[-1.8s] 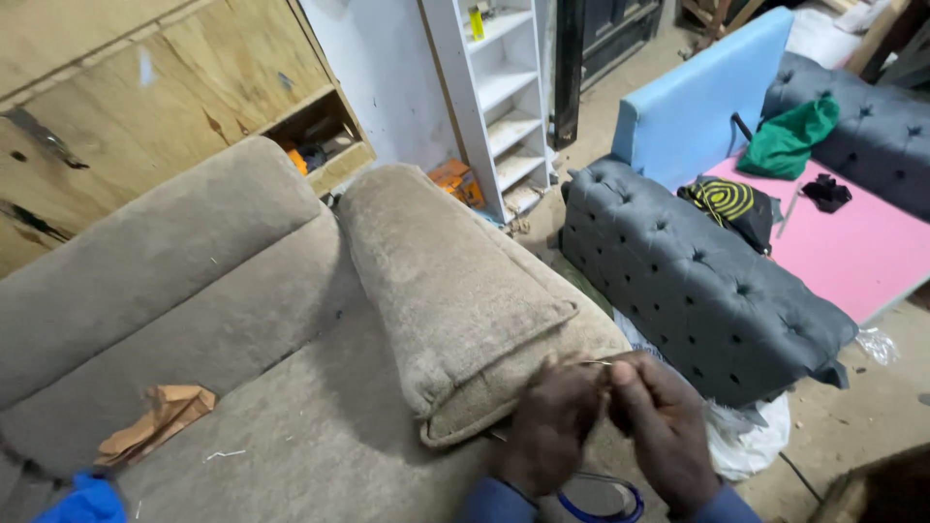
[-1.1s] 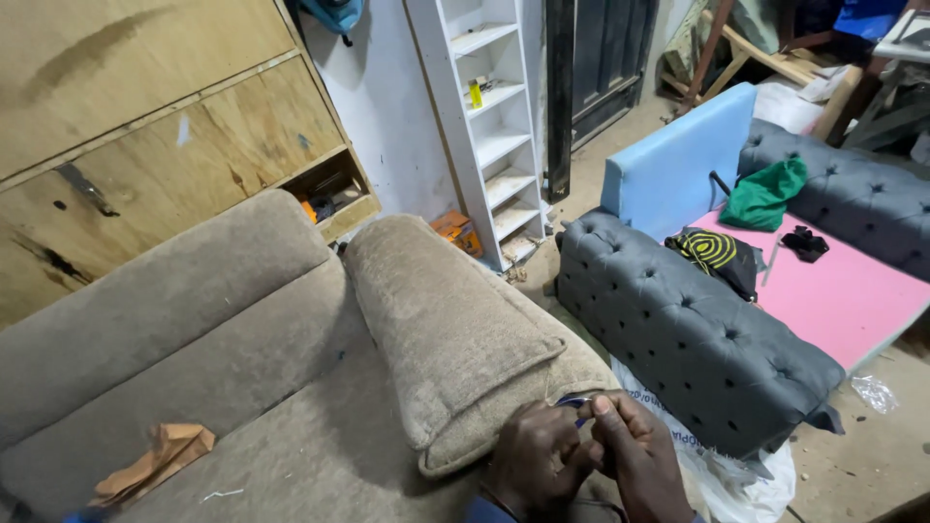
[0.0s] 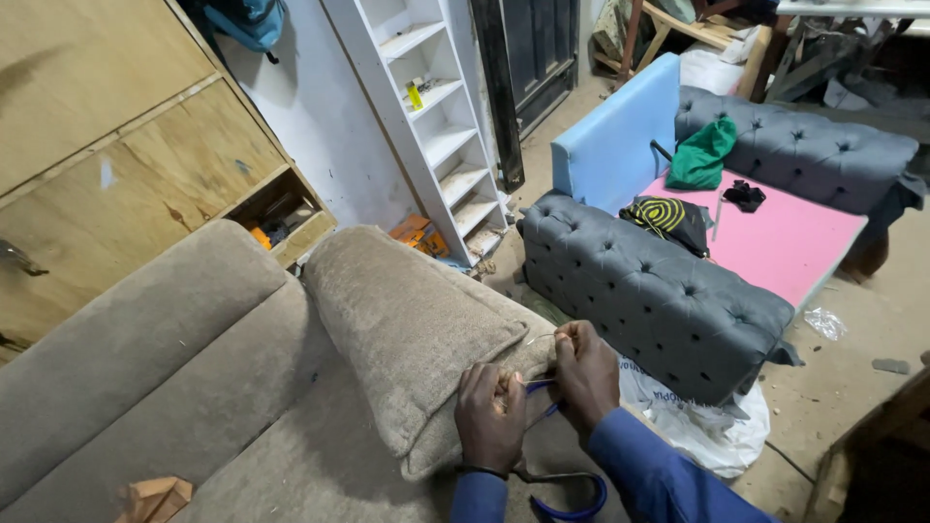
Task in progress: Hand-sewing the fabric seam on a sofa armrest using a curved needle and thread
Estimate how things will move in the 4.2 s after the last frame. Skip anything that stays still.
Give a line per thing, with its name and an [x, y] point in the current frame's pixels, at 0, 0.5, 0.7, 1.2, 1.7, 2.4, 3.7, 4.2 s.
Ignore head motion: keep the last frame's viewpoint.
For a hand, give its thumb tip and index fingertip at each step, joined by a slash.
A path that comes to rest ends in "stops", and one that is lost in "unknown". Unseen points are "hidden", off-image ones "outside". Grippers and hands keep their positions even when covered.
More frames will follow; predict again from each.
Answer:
curved needle with thread: [546, 336] [534, 341] [532, 340] [535, 342] [534, 341] [528, 341] [533, 339] hidden
left hand: [512, 377]/[506, 395] [510, 381]/[506, 398] [510, 381]/[506, 397] [510, 383]/[505, 400] [524, 392]/[519, 404] [524, 393]/[519, 406] [504, 378]/[494, 373] [480, 384]/[479, 388]
right hand: [564, 339]/[558, 343] [548, 336]/[554, 345] [547, 337]/[554, 344] [549, 335]/[556, 343] [542, 334]/[549, 342] [541, 340]/[534, 342] [535, 343]/[535, 320] [481, 399]/[478, 388]

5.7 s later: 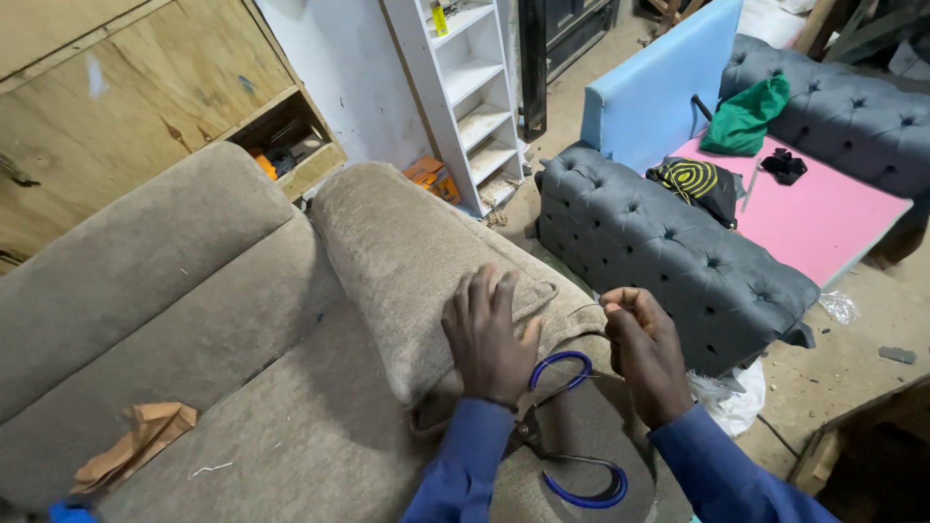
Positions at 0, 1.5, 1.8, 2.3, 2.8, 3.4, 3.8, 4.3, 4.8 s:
curved needle with thread: [584, 307] [554, 301] [559, 301] [549, 304] [550, 308] [551, 308] [545, 305] [562, 306] [587, 307]
left hand: [536, 321]/[515, 279] [521, 318]/[518, 275] [517, 317]/[517, 276] [521, 323]/[519, 276] [535, 337]/[517, 274] [514, 340]/[519, 320] [521, 336]/[521, 326] [505, 364]/[499, 367] [601, 394]/[576, 379]
right hand: [609, 309]/[598, 302] [561, 302]/[561, 304] [561, 304]/[561, 303] [550, 307]/[551, 313] [551, 306]/[563, 311] [566, 321]/[568, 314] [553, 305]/[550, 304] [512, 385]/[501, 346] [612, 311]/[593, 324]

